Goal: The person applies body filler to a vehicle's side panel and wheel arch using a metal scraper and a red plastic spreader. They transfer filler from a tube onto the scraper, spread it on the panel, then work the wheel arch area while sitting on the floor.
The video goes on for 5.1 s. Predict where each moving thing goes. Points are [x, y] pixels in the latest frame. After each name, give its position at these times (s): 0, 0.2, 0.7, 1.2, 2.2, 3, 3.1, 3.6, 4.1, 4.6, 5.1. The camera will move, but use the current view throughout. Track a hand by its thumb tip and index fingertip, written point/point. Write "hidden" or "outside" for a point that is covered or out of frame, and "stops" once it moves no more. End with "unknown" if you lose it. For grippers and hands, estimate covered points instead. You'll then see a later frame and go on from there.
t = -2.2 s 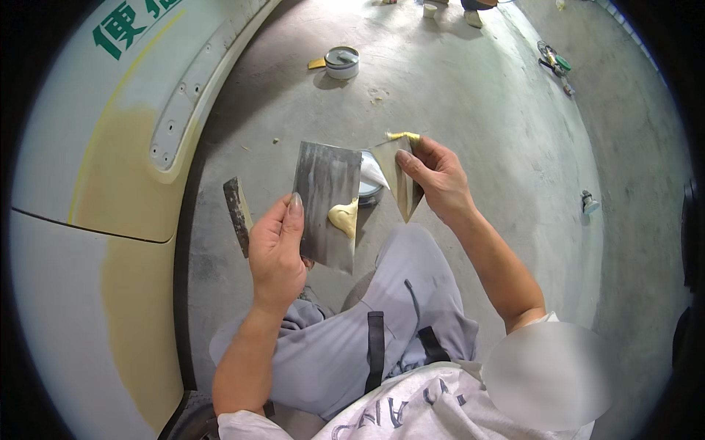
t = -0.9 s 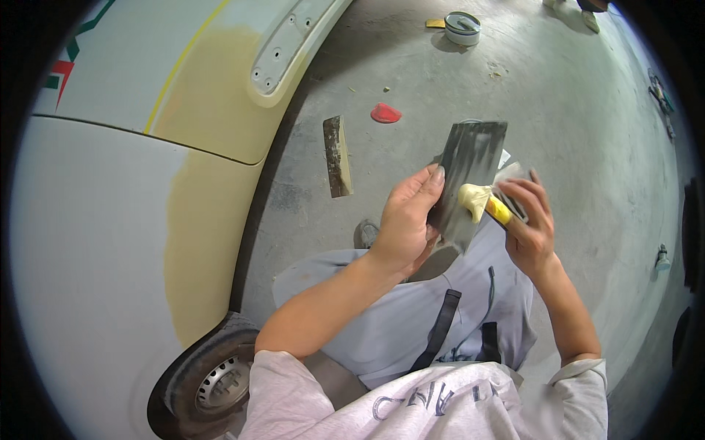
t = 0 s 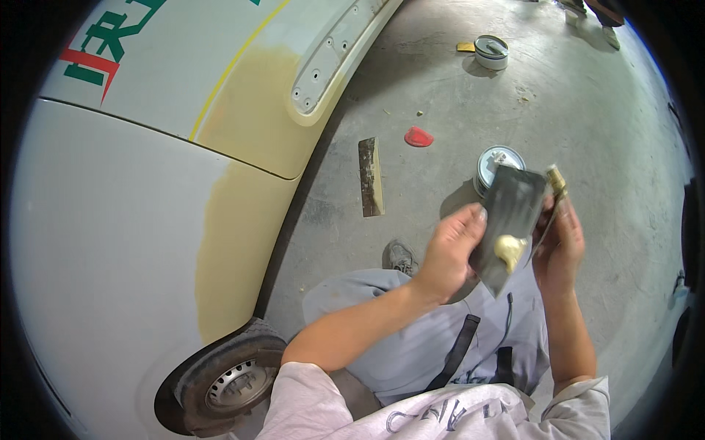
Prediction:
dark metal scraper with filler blob: [507, 227] [490, 211] [475, 203] [321, 158] [112, 206] [104, 213] [103, 214] [101, 216] [99, 220] [99, 224] [100, 226]
filler-coated metal scraper: [550, 218] [498, 258] [527, 228] [522, 217] [249, 119] [226, 111] [229, 111] [231, 109] [231, 105] [228, 115] [236, 94]
left hand: [482, 212]/[499, 212] [467, 202]/[488, 199] [456, 204]/[468, 197] [292, 181]/[315, 180] [105, 205]/[119, 209] [99, 203]/[107, 217] [100, 204]/[106, 217] [94, 209]/[105, 222] [94, 208]/[104, 225] [90, 215]/[103, 230] [88, 219]/[103, 233]
right hand: [562, 206]/[547, 192] [510, 233]/[505, 203] [540, 261]/[532, 254] [529, 232]/[520, 213] [257, 135]/[240, 128] [236, 137]/[212, 124] [237, 138]/[212, 125] [235, 135]/[216, 126] [238, 132]/[214, 120] [227, 139]/[215, 133] [242, 118]/[224, 113]

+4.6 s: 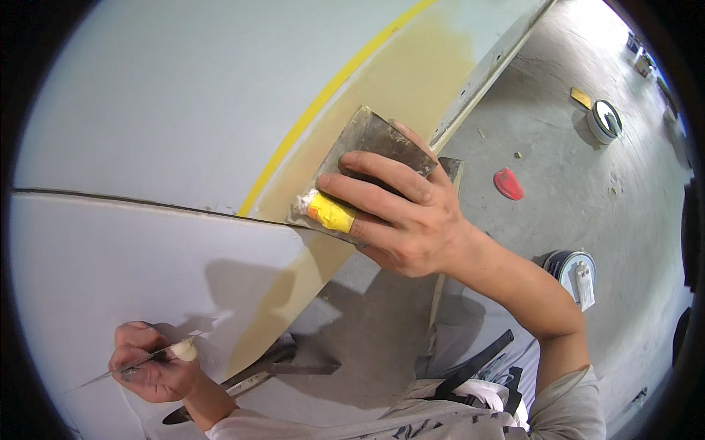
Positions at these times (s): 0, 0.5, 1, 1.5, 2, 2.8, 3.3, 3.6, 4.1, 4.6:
dark metal scraper with filler blob: [139, 361] [141, 361] [143, 367] [144, 369] [142, 365] [333, 287] [138, 397] [154, 402] [165, 390] [171, 388]
filler-coated metal scraper: [361, 176] [380, 137] [377, 131] [403, 89] [407, 97] [431, 310] [419, 58] [441, 89] [463, 63] [492, 29]
left hand: [125, 367]/[142, 354] [124, 373]/[144, 356] [124, 374]/[142, 360] [122, 376]/[141, 364] [129, 361]/[122, 343] [292, 327]/[333, 309] [150, 382]/[133, 378] [147, 390]/[141, 389] [128, 394]/[134, 387] [142, 385]/[142, 385]
right hand: [357, 225]/[337, 210] [383, 187]/[357, 175] [384, 188]/[345, 165] [411, 145]/[371, 108] [406, 150]/[370, 121] [445, 356]/[413, 353] [420, 115]/[389, 78] [444, 145]/[418, 109] [463, 112]/[441, 66] [490, 62]/[483, 10]

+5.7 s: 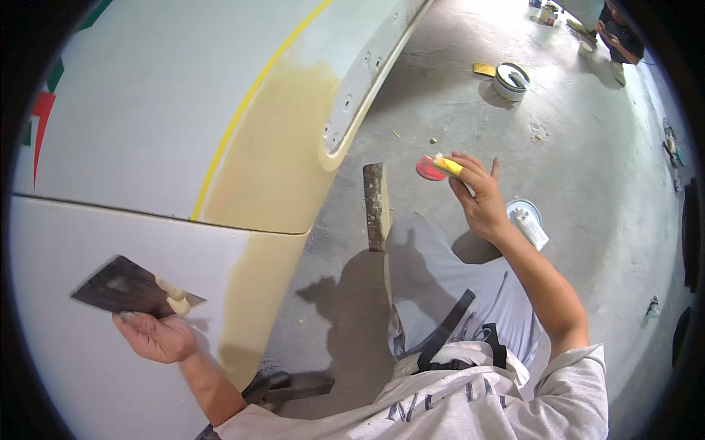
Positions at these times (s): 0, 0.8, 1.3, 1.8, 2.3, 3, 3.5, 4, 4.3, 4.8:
dark metal scraper with filler blob: [134, 291] [495, 192] [476, 220] [490, 248] [525, 239] [466, 264] [547, 355] outside outside outside
filler-coated metal scraper: [454, 178] [519, 252] [495, 257] [502, 270] [538, 234] [516, 284] [561, 384] outside outside hidden
left hand: [145, 315]/[130, 294] [482, 189]/[486, 201] [461, 230]/[471, 236] [476, 258]/[488, 250] [505, 232]/[518, 235] [457, 263]/[465, 268] [532, 357]/[541, 351] outside outside outside
right hand: [455, 179]/[445, 165] [529, 232]/[528, 219] [511, 269]/[511, 260] [510, 287]/[509, 284] [536, 245]/[534, 240] [522, 268]/[514, 268] [571, 366]/[569, 361] outside outside unknown

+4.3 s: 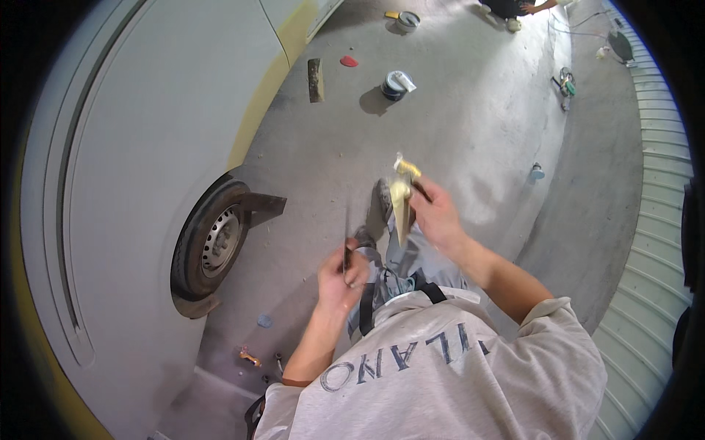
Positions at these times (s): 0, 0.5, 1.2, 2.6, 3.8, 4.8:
dark metal scraper with filler blob: [347, 240] [359, 230] [556, 236] [439, 197] [416, 97] hidden
filler-coated metal scraper: [401, 209] [357, 278] [569, 246] [562, 255] [493, 56] hidden
white sliding van door with green lettering: [295, 16] [295, 16] [295, 16] [295, 16] [295, 16] outside
left hand: [345, 241]/[356, 244] [346, 256]/[357, 248] [552, 236]/[554, 241] [434, 201]/[441, 207] [414, 107]/[415, 105] [368, 67]/[373, 77]
right hand: [401, 196]/[393, 182] [387, 289]/[371, 283] [563, 273]/[570, 262] [564, 254]/[561, 251] [493, 46]/[485, 52] outside

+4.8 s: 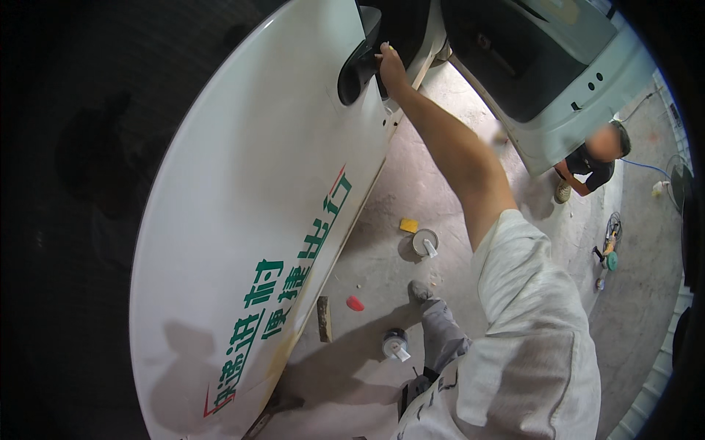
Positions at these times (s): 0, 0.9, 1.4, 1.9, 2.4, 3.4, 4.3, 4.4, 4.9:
dark metal scraper with filler blob: hidden [339, 413] [348, 390] [443, 343] [408, 288] [406, 372] [442, 390] [437, 382] [438, 236]
filler-coated metal scraper: hidden hidden hidden hidden hidden hidden hidden [432, 376] [425, 216]
red plastic spreader: [355, 304] [355, 304] [355, 304] [355, 304] [355, 304] [355, 304] [413, 191] [413, 190] [476, 188]
white sliding van door with green lettering: [215, 220] [243, 215] [223, 227] [224, 195] stops
left hand: [338, 410]/[344, 408] [325, 397]/[331, 398] [353, 387]/[358, 388] [427, 318]/[426, 324] [405, 290]/[406, 295] [399, 378]/[404, 376] [436, 393]/[441, 393] [430, 385]/[435, 386] [429, 235]/[430, 237]
right hand: [383, 44]/[374, 50] [374, 96]/[385, 94] [376, 97]/[385, 95] [507, 208]/[505, 209] [582, 306]/[583, 308] [519, 254]/[519, 259] [420, 190]/[420, 191] [417, 190]/[418, 192] [482, 192]/[478, 191]

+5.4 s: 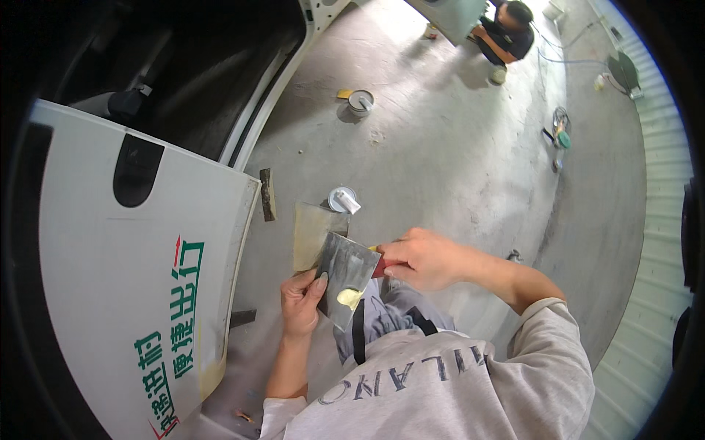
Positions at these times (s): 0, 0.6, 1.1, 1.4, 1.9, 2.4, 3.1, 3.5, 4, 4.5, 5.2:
dark metal scraper with filler blob: [346, 279] [377, 378] [290, 422] [293, 438] outside outside [279, 439] [282, 429] [277, 398] [279, 391] [278, 398]
filler-coated metal scraper: [316, 234] [362, 341] [264, 404] [272, 427] outside outside [268, 425] [270, 412] [267, 383] [270, 379] [269, 387]
red plastic spreader: [386, 264] [429, 367] [340, 425] [341, 439] outside outside outside [304, 418] [292, 388] [290, 395] [250, 409]
left hand: [323, 277]/[327, 274] [359, 378]/[361, 371] [277, 422]/[278, 420] [283, 439]/[286, 437] outside outside [271, 439]/[276, 436] [273, 427]/[277, 424] [269, 396]/[272, 394] [273, 390]/[276, 388] [273, 396]/[276, 396]
right hand: [394, 270]/[384, 263] [435, 382]/[434, 379] [346, 435]/[337, 417] outside/[326, 435] outside outside [291, 433]/[291, 426] [309, 419]/[305, 414] [295, 389]/[294, 384] [293, 397]/[293, 390] [255, 413]/[253, 414]

